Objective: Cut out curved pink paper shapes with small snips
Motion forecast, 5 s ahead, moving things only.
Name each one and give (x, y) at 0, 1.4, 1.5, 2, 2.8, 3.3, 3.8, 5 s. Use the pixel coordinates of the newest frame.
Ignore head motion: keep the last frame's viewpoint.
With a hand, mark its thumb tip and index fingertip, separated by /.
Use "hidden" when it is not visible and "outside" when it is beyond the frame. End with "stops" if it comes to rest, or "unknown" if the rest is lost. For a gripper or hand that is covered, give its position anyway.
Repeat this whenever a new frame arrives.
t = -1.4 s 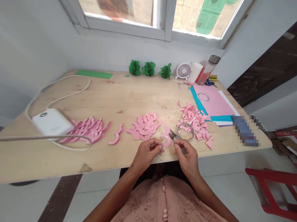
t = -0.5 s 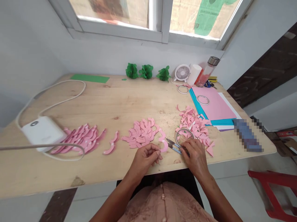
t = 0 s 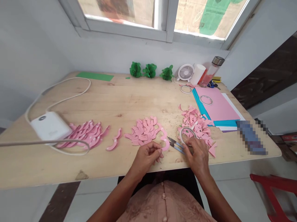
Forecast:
thin white tape roll: (188, 136) (171, 152) (170, 152) (171, 154) (168, 159) (167, 160) (163, 162) (157, 169)
left hand: (163, 150)/(161, 151) (166, 152)/(166, 141) (166, 152)/(166, 141) (167, 153)/(166, 142) (163, 156)/(163, 146) (162, 153)/(162, 142) (164, 153)/(165, 152) (162, 152)/(164, 156)
right hand: (184, 145)/(186, 145) (184, 144)/(182, 135) (182, 143)/(178, 139) (180, 143)/(177, 140) (197, 135)/(194, 133) (172, 161)/(170, 166) (159, 169)/(160, 176) (180, 149)/(179, 152)

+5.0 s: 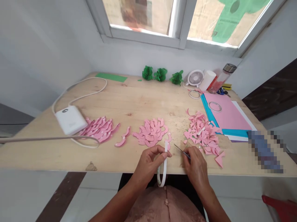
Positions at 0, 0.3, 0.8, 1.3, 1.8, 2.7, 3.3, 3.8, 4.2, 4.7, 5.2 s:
small blue-handled snips: (184, 153) (189, 152) (182, 158) (183, 163) (181, 163) (180, 162) (180, 162) stops
thin white tape roll: (162, 171) (160, 174) (158, 179) (157, 182) (154, 183) (154, 184) (155, 184) (155, 184) (155, 186) (156, 184) (157, 181)
left hand: (168, 154)/(170, 158) (168, 152)/(168, 159) (171, 151)/(167, 158) (173, 156)/(168, 164) (173, 158)/(168, 167) (174, 160)/(169, 168) (175, 160)/(170, 168) (175, 160)/(169, 169) (174, 161)/(169, 170) (173, 159)/(166, 167) (171, 160)/(165, 167)
right hand: (185, 154)/(184, 157) (187, 153)/(186, 156) (187, 154)/(176, 160) (185, 155)/(175, 161) (184, 157)/(174, 165) (183, 157)/(174, 166) (181, 157)/(174, 166) (181, 158)/(174, 168) (180, 159)/(174, 166) (179, 160)/(173, 164) (178, 163)/(174, 168)

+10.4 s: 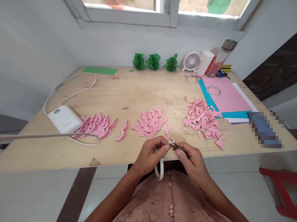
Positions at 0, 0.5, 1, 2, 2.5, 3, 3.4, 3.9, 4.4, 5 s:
left hand: (170, 146)/(168, 152) (170, 145)/(167, 152) (171, 146)/(167, 152) (172, 148)/(172, 151) (173, 149)/(173, 154) (173, 150)/(174, 155) (172, 149)/(172, 155) (172, 148)/(172, 153) (172, 148)/(171, 154) (170, 147)/(172, 148)

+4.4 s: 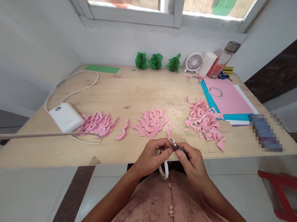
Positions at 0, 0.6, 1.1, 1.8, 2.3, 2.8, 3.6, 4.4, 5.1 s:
left hand: (173, 149)/(173, 155) (171, 148)/(173, 149) (170, 147)/(172, 143) (170, 147)/(173, 141) (170, 148)/(173, 140) (170, 148)/(170, 136) (171, 148)/(169, 149) (170, 149)/(168, 151) (170, 149)/(169, 153)
right hand: (176, 151)/(172, 153) (178, 152)/(174, 152) (182, 151)/(180, 161) (179, 152)/(178, 159) (178, 153)/(177, 158) (179, 152)/(177, 158) (180, 152)/(180, 163) (178, 151)/(176, 160) (177, 151)/(176, 160)

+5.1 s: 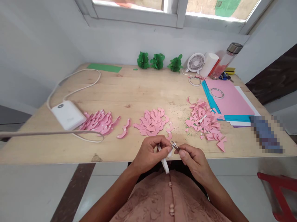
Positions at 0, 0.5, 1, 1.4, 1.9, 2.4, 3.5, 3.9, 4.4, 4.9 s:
small blue-handled snips: (178, 149) (178, 148) (178, 149) (181, 148) (188, 145) (189, 142) (203, 152) (201, 154) (206, 141) (202, 139)
thin white tape roll: (163, 160) (163, 159) (163, 159) (163, 161) (168, 152) (171, 149) (182, 151) (183, 154) (181, 130) (182, 113)
left hand: (171, 148)/(170, 152) (171, 145)/(169, 150) (170, 147)/(169, 150) (171, 148)/(169, 153) (171, 147)/(173, 133) (174, 149)/(172, 127) (150, 138)/(149, 137) (173, 153)/(182, 141) (175, 120)/(183, 120) (185, 108)/(191, 106)
right hand: (179, 150)/(177, 159) (179, 150)/(176, 159) (179, 150)/(177, 159) (179, 151)/(177, 156) (189, 148)/(183, 149) (190, 148)/(182, 148) (192, 152)/(192, 153) (190, 154)/(190, 154) (199, 140)/(196, 137) (198, 138)/(195, 134)

